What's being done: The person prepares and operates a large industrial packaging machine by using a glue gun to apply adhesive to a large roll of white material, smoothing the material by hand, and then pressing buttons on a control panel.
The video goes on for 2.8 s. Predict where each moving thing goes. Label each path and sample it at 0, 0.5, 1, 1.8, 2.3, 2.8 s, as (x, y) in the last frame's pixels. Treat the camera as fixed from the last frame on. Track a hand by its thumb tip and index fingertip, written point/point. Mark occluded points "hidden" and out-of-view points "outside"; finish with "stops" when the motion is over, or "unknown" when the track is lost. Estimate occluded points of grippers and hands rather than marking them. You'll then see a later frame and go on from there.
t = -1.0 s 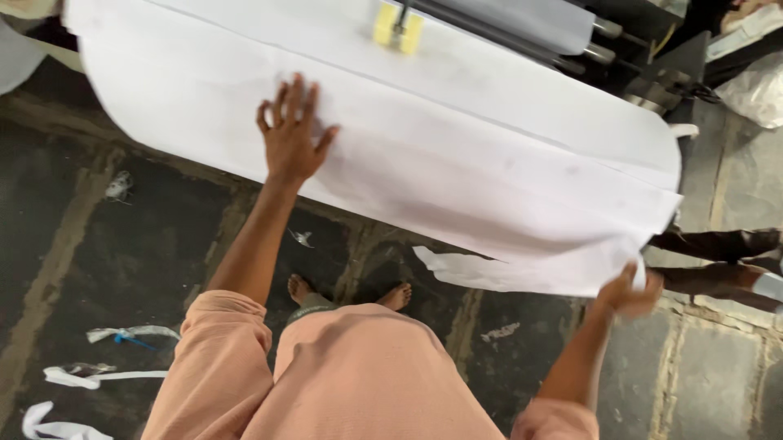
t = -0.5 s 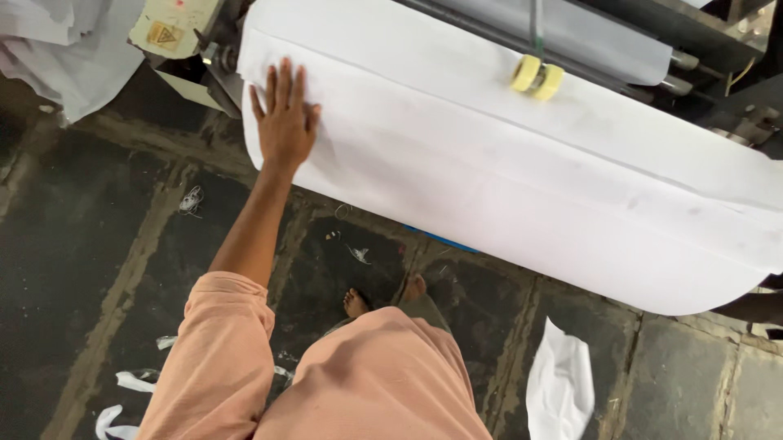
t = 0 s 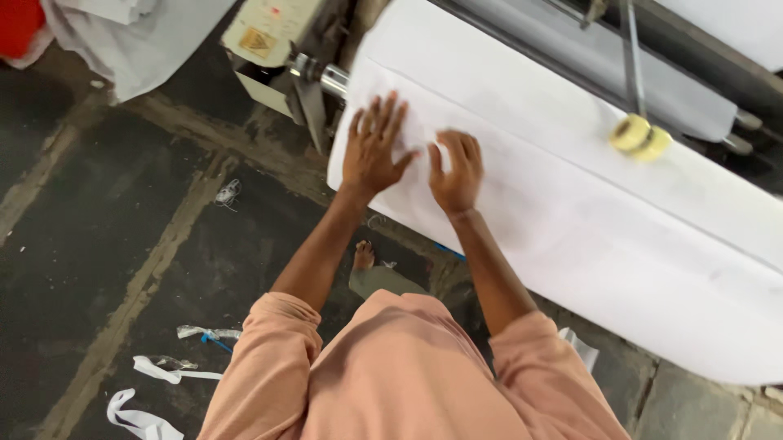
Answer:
dark metal shaft support bracket: (307, 83) (301, 69) (336, 106) (334, 113) (318, 101) (318, 101)
left hand: (416, 150)/(400, 102) (316, 93)/(301, 75) (325, 87)/(326, 83) (318, 112)/(317, 110) (326, 7)/outside outside
right hand: (433, 145)/(439, 140) (381, 108)/(386, 103) (388, 120)/(410, 118) (392, 129)/(407, 130) (394, 131)/(409, 132) (387, 123)/(409, 120)

